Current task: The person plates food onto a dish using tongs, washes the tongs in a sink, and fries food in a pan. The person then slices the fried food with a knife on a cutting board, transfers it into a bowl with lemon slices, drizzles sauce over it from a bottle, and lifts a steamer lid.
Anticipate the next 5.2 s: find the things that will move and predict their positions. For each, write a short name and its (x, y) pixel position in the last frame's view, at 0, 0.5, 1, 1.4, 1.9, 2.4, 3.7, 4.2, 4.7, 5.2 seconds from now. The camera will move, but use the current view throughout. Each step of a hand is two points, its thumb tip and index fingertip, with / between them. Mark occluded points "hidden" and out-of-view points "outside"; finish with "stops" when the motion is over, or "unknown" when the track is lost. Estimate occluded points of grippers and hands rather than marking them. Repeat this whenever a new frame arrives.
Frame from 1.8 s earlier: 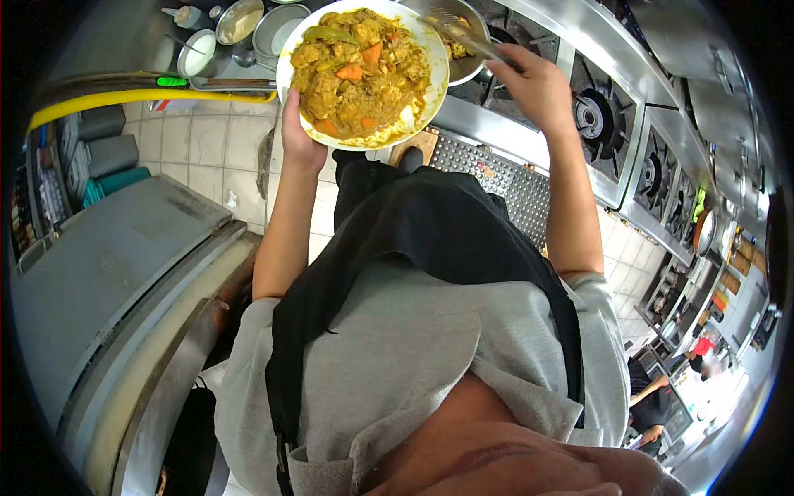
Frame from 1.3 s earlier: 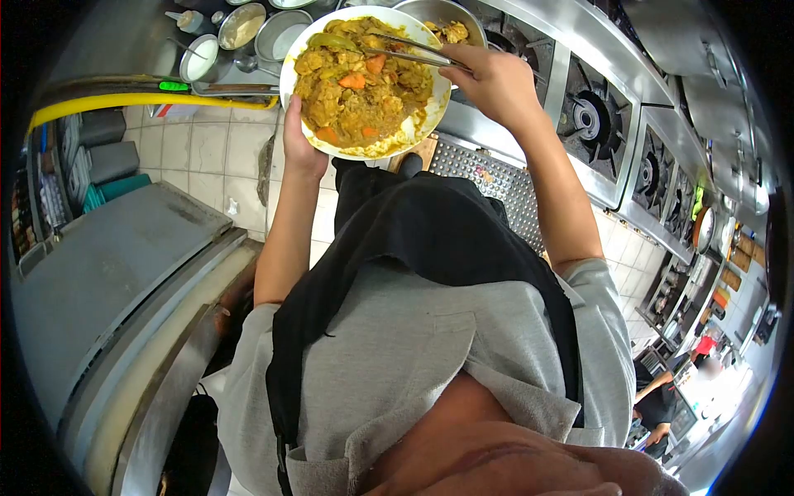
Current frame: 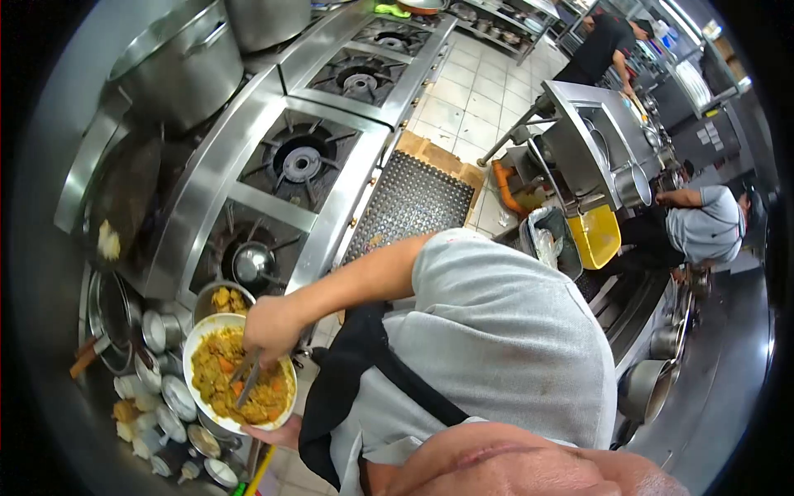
metal tongs: (248, 374) (251, 373) (247, 370) (255, 382) (259, 399) (259, 391) (229, 369) (215, 295) (232, 312) (233, 341)
right hand: (269, 367)/(264, 348) (273, 367)/(266, 347) (274, 367)/(257, 352) (273, 374)/(258, 364) (273, 388)/(264, 378) (273, 377)/(255, 371) (245, 352)/(230, 348) (234, 293)/(225, 278) (249, 303)/(238, 292) (246, 327)/(239, 318)

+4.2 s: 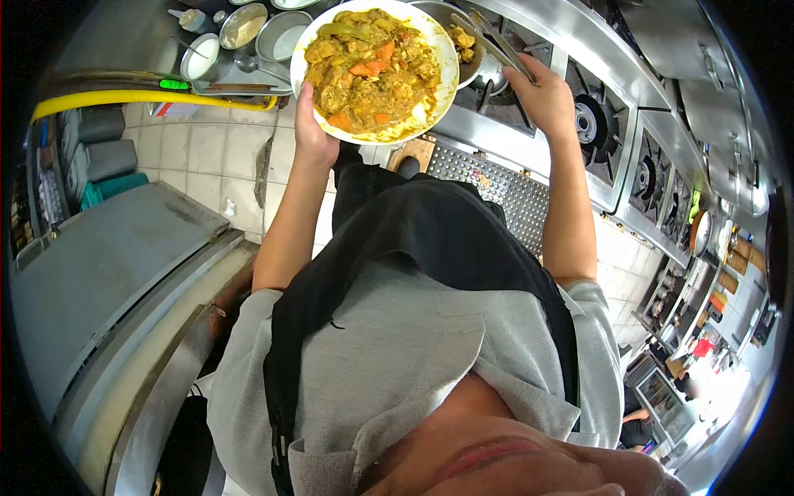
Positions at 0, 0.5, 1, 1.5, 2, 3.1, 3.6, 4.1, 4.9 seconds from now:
metal tongs: (494, 43) (486, 70) (435, 63) (455, 58) (387, 85) (488, 65) (505, 63) (414, 97) (481, 45)
right hand: (505, 72)/(513, 58) (509, 99)/(511, 80) (464, 86)/(465, 72) (485, 83)/(485, 62) (424, 101)/(413, 79) (507, 91)/(518, 73) (518, 86)/(525, 71) (447, 107)/(429, 80) (499, 81)/(506, 61)

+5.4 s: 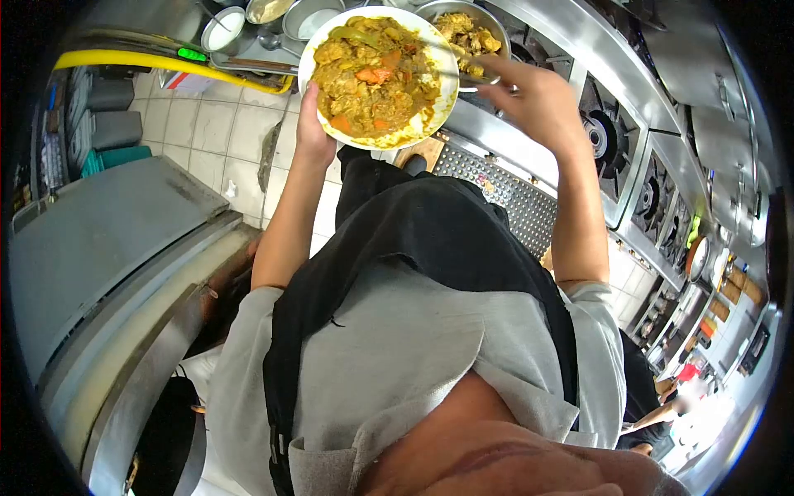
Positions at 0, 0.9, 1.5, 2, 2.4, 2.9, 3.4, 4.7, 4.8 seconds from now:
white plate of curry: (377, 77) (394, 83) (386, 78) (395, 80) (394, 81) (392, 82) (368, 80) (378, 79) (381, 79)
metal tongs: (457, 66) (480, 42) (496, 32) (456, 58) (406, 49) (505, 49) (491, 58) (438, 40) (422, 37)
left hand: (311, 83)/(334, 70) (324, 78)/(349, 68) (317, 82)/(341, 68) (326, 76)/(350, 66) unknown
right hand: (485, 86)/(485, 59) (498, 79)/(499, 66) (521, 64)/(531, 45) (480, 75)/(478, 53) (438, 66)/(435, 46) (517, 77)/(517, 65) (505, 83)/(510, 60) (468, 71)/(470, 47) (455, 61)/(457, 38)

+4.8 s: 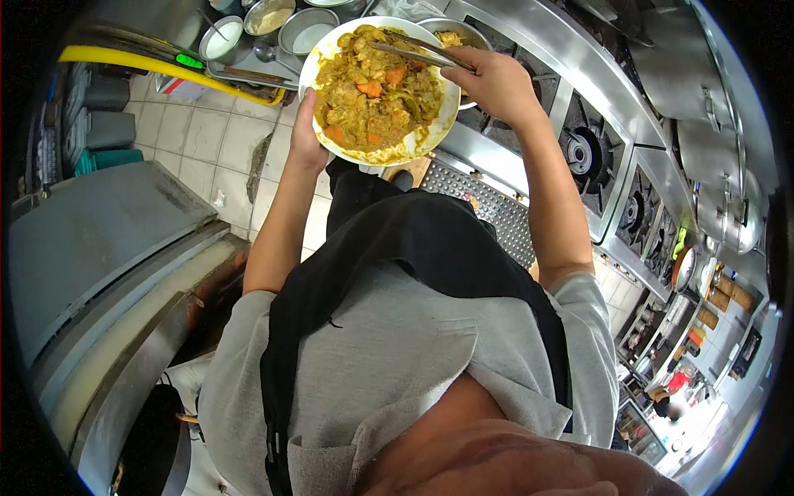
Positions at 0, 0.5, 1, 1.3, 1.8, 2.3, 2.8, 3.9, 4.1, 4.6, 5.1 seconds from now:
white plate of curry: (378, 91) (374, 88) (373, 90) (374, 91) (377, 95) (381, 92) (375, 94) (347, 122) (339, 123) (337, 124) (337, 115)
metal tongs: (422, 51) (502, 58) (422, 80) (434, 78) (370, 84) (442, 55) (519, 84) (370, 131) (359, 148) (359, 143) (377, 118)
left hand: (309, 89)/(334, 80) (308, 91)/(331, 80) (309, 90)/(332, 80) (309, 90)/(334, 80) (317, 86)/(340, 79) (316, 86)/(339, 78) (306, 97)/(327, 86) (284, 116)/(311, 104) (277, 120)/(305, 108) (272, 121)/(300, 108) (272, 112)/(300, 99)
right hand: (451, 74)/(454, 53) (506, 91)/(512, 78) (450, 105)/(452, 80) (455, 100)/(454, 80) (421, 76)/(394, 62) (469, 86)/(469, 65) (523, 99)/(527, 78) (390, 151)/(387, 125) (378, 168)/(374, 143) (387, 166)/(391, 143) (400, 150)/(413, 122)

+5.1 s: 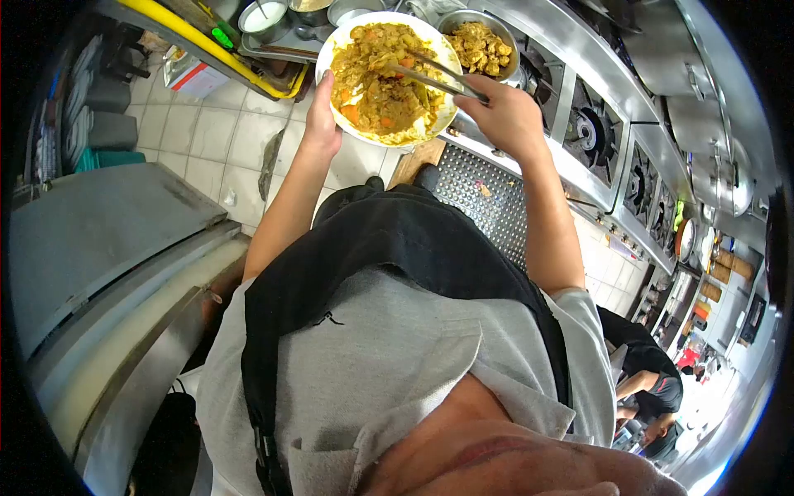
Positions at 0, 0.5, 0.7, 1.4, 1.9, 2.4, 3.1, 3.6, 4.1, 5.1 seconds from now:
metal tongs: (438, 76) (481, 55) (523, 64) (414, 83) (421, 70) (450, 39) (444, 50) (424, 91) (429, 76) (452, 62)
right hand: (461, 102)/(467, 82) (507, 86)/(510, 72) (531, 86)/(537, 78) (442, 103)/(443, 82) (444, 86)/(445, 67) (482, 52)/(476, 35) (476, 58)/(476, 61) (460, 102)/(451, 79) (454, 88)/(453, 86) (476, 91)/(475, 68)

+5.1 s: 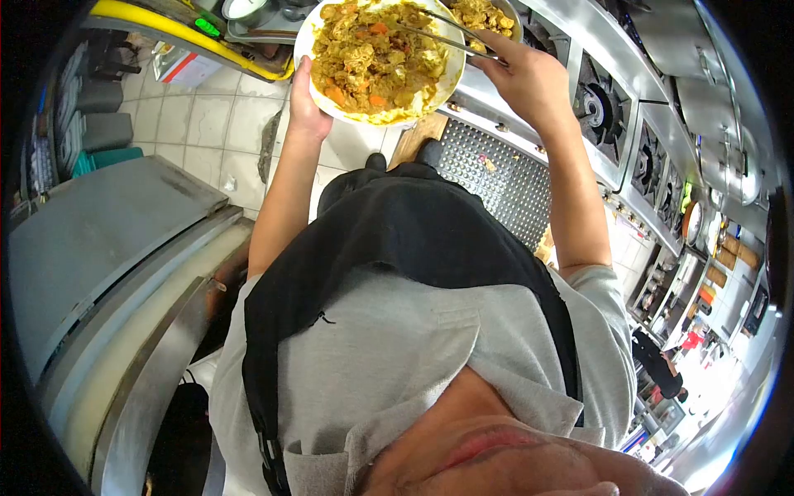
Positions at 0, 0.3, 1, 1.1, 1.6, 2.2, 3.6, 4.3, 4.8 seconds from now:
metal tongs: (452, 33) (432, 61) (420, 65) (407, 77) (409, 56) (436, 51) (454, 43) (450, 47) (449, 35)
right hand: (478, 64)/(477, 39) (452, 79)/(447, 53) (443, 91)/(444, 67) (434, 96)/(434, 72) (434, 77)/(435, 54) (454, 75)/(458, 51) (478, 69)/(480, 47) (472, 69)/(475, 45) (482, 62)/(481, 45)

